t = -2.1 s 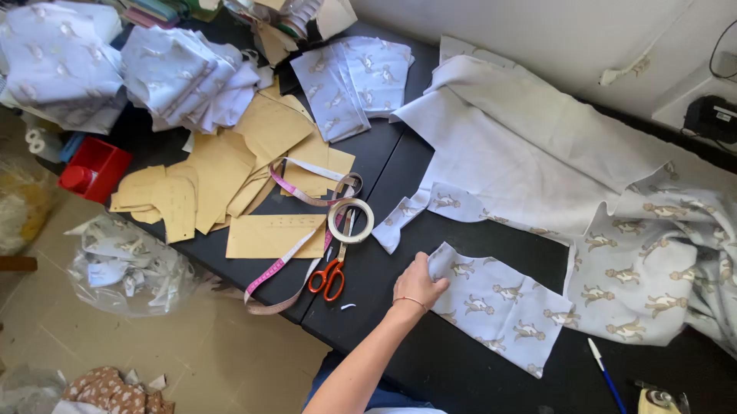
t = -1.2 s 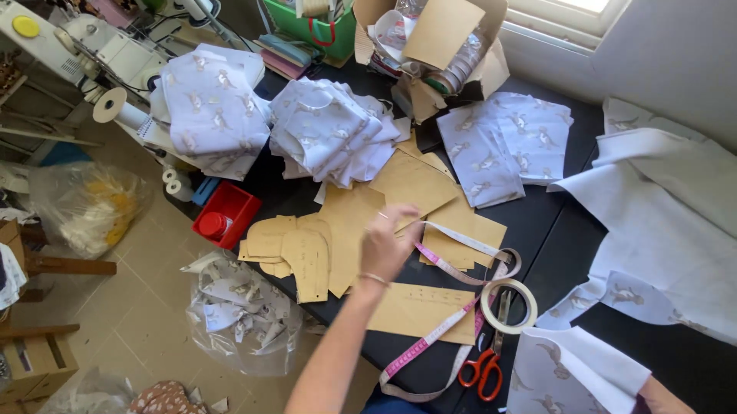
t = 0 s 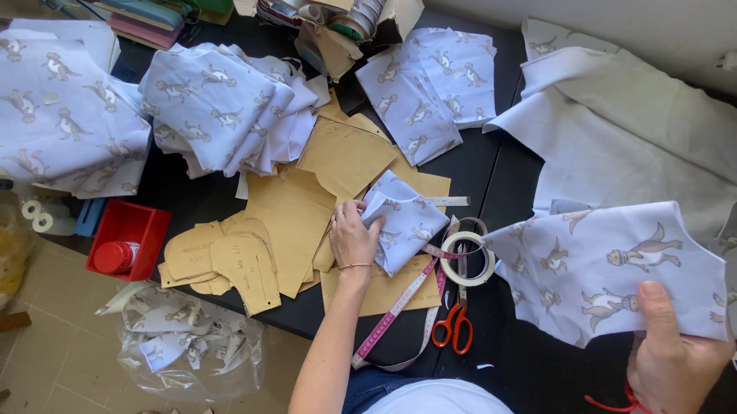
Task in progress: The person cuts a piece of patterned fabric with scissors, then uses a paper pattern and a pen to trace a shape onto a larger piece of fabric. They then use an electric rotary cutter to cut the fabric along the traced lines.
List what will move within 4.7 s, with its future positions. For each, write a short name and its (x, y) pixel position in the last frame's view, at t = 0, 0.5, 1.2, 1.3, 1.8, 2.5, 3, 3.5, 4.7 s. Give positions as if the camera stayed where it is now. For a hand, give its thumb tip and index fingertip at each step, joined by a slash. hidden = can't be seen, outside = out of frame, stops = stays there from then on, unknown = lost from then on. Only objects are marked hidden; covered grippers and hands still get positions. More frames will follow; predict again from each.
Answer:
dinosaur-print fabric bodice piece: (605, 271) (596, 215) (427, 238) (427, 234) (435, 238) stops
dinosaur-print fabric sleeve piece: (455, 75) (455, 75) (455, 75) (455, 75) (455, 75) (449, 73) (451, 79) (525, 50) (412, 228)
left hand: (380, 217)/(362, 209) (427, 267)/(462, 283) (373, 216)/(348, 189) (358, 205)/(340, 183) (435, 122)/(455, 106) (430, 113)/(428, 115) (428, 118)/(427, 119) (432, 120)/(437, 110) (377, 214)/(355, 200)
right hand: (649, 282)/(690, 260) (612, 261)/(660, 215) (469, 301)/(484, 280) (490, 268)/(509, 247) (479, 104)/(500, 87) (480, 92)/(479, 80) (479, 101)/(489, 99) (551, 64)/(561, 54) (447, 259)/(468, 234)

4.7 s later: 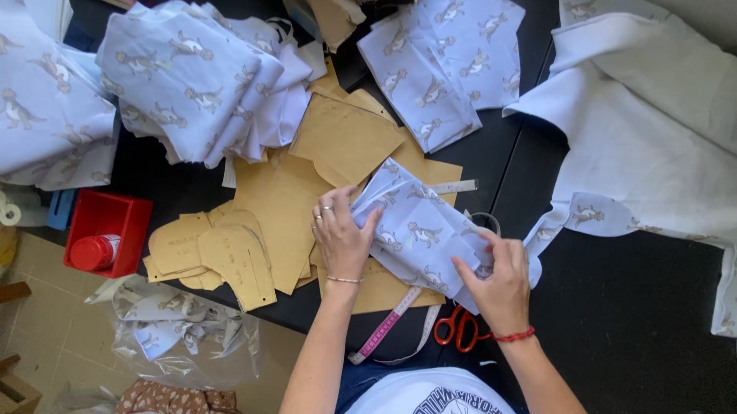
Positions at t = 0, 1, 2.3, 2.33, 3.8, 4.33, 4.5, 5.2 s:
dinosaur-print fabric bodice piece: (443, 247) (626, 388) (591, 370) (601, 375) stops
dinosaur-print fabric sleeve piece: (417, 230) (606, 378) (581, 365) (586, 380) stops
red-handled scissors: (459, 319) (459, 319) (459, 319) (459, 319) (644, 307) (592, 243) (592, 251) (639, 310)
narrow dinosaur-print fabric strip: (541, 236) (541, 236) (541, 236) (541, 236) (561, 298) (557, 300) (553, 303) (617, 342)
left hand: (378, 215)/(354, 199) (567, 374)/(564, 331) (532, 273)/(531, 250) (531, 266)/(530, 240) (525, 332)/(538, 330) (530, 346)/(535, 347) (532, 347)/(539, 350) (612, 346)/(615, 339)
right hand: (454, 266)/(478, 239) (646, 389)/(649, 370) (671, 370)/(673, 356) (667, 369)/(667, 355) (649, 331)/(634, 324) (609, 273)/(592, 261) (606, 283)/(590, 268) (629, 379)/(627, 322)

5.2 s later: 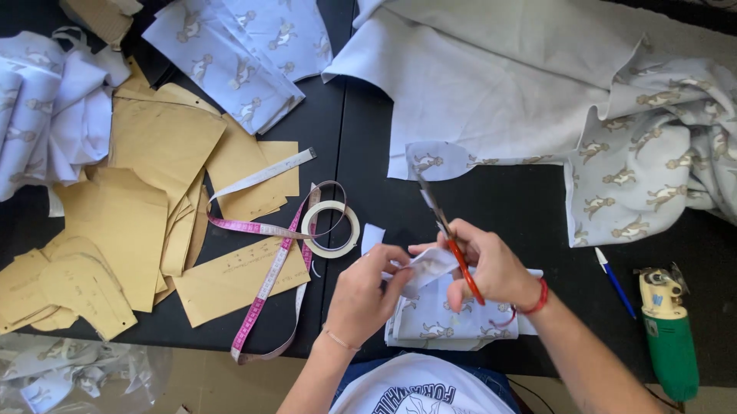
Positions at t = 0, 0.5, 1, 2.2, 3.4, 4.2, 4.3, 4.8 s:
red-handled scissors: (446, 232) (609, 272) (520, 345) (459, 355) (449, 342) (456, 335) (451, 335) (437, 325)
narrow dinosaur-print fabric strip: (417, 267) (490, 301) (455, 289) (465, 292) (456, 292) (466, 285) stops
small dinosaur-print fabric tab: hidden hidden hidden hidden hidden (408, 280) (406, 265) (412, 262)
left hand: (411, 272)/(406, 264) (435, 319)/(433, 323) (409, 298)/(412, 309) (426, 311)/(424, 318) (420, 319)/(424, 318) (410, 284)/(407, 275) (409, 282)/(403, 262) (416, 280)/(405, 259)
right hand: (438, 299)/(444, 246) (551, 279)/(574, 283) (510, 371)/(500, 356) (456, 386)/(443, 368) (442, 377)/(441, 348) (445, 372)/(440, 340) (446, 374)/(433, 342) (419, 365)/(421, 330)

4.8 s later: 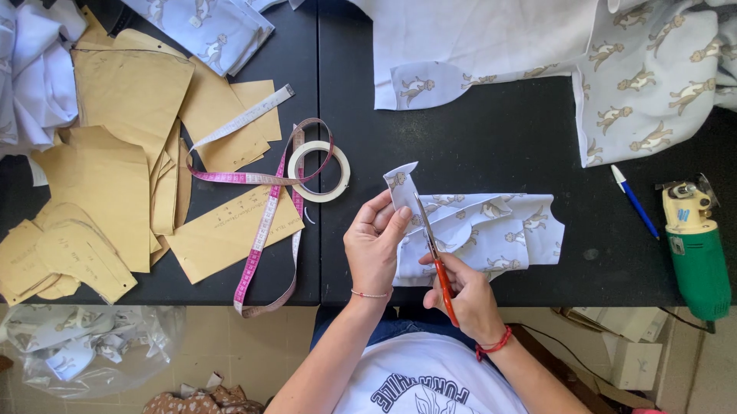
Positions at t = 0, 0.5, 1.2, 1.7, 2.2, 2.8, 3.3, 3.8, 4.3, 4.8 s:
red-handled scissors: (436, 258) (436, 253) (443, 250) (441, 244) (438, 241) (438, 232) (440, 220) (515, 220) (589, 252) (549, 260)
small dinosaur-print fabric tab: (403, 192) (402, 190) (411, 195) (414, 195) (412, 192) (417, 191) (421, 185) (475, 216) (556, 225) (546, 239)
left hand: (408, 209)/(397, 191) (408, 208)/(396, 190) (421, 210)/(402, 186) (422, 206)/(404, 182) (418, 198)/(401, 176) (422, 196)/(407, 175) (425, 194)/(410, 172) (478, 220)/(470, 225) (528, 225)/(563, 204) (437, 239)/(428, 221)
right hand: (419, 298)/(421, 267) (418, 296)/(423, 267) (419, 280)/(427, 252) (416, 283)/(426, 248) (415, 280)/(425, 248) (413, 269)/(423, 239) (413, 253)/(424, 225) (476, 242)/(495, 229) (549, 259)/(569, 262) (525, 287)/(532, 272)

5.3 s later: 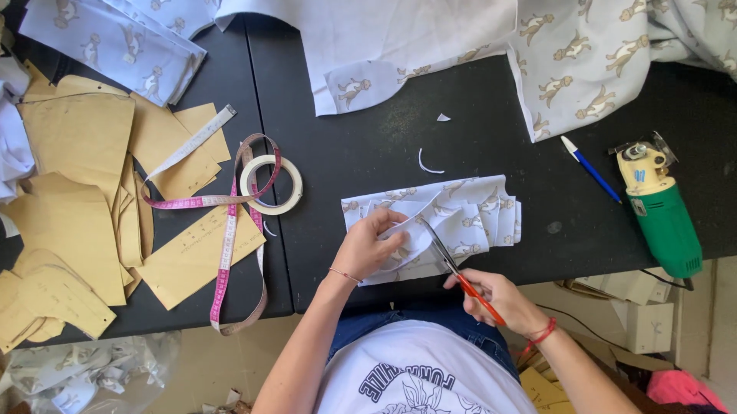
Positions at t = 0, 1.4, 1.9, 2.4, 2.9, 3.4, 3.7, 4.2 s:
red-handled scissors: (456, 273) (431, 258) (424, 255) (420, 249) (420, 251) (416, 243) (415, 241) (411, 232)
small dinosaur-print fabric tab: hidden hidden (360, 200) (367, 201) (367, 201) (371, 201) (373, 200) (380, 206)
left hand: (404, 236)/(406, 226) (391, 247)/(397, 238) (362, 201)/(353, 195) (377, 208)/(365, 191) (377, 208)/(367, 194) (381, 211)/(374, 201) stops
right hand: (460, 303)/(448, 289) (423, 297)/(424, 266) (420, 284)/(409, 267) (406, 293)/(412, 255) (405, 297)/(410, 257) (399, 286)/(408, 247) (398, 280)/(404, 247) (393, 270)/(402, 236)

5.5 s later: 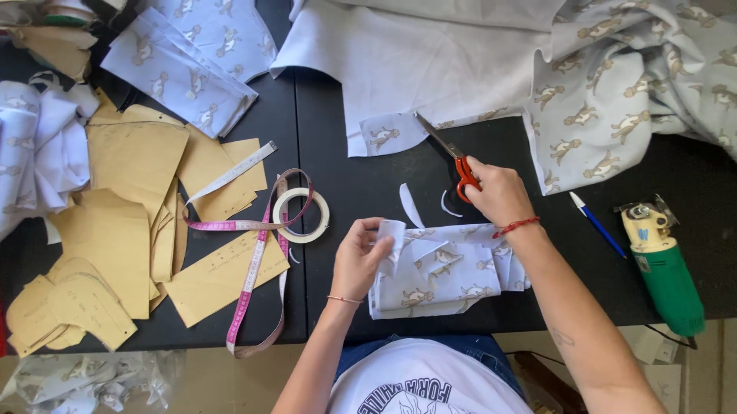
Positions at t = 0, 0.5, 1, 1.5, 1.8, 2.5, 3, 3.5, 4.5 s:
red-handled scissors: (456, 158) (469, 165) stops
narrow dinosaur-print fabric strip: (435, 259) (435, 259) (431, 238) (458, 222) (453, 203) (150, 389) hidden hidden hidden
small dinosaur-print fabric tab: (511, 268) (511, 268) (515, 270) (536, 273) (535, 273) (408, 276) (492, 231) (553, 260) hidden
small dinosaur-print fabric tab: (390, 243) (515, 250) (516, 259) (542, 267) (535, 267) (407, 269) (495, 229) (552, 258) hidden
left hand: (390, 241)/(384, 228) (511, 265)/(508, 241) (429, 248)/(419, 236) (447, 222)/(443, 206) (437, 197)/(436, 184) (169, 374)/(161, 389) (214, 304)/(213, 298) (400, 262)/(386, 247) (414, 294)/(396, 290)
right hand: (466, 190)/(464, 163) (517, 250)/(511, 230) (512, 273)/(510, 250) (536, 266)/(537, 259) (540, 268)/(542, 265) (419, 268)/(419, 253) (510, 230)/(530, 221) (567, 266)/(581, 252) (459, 333)/(439, 292)

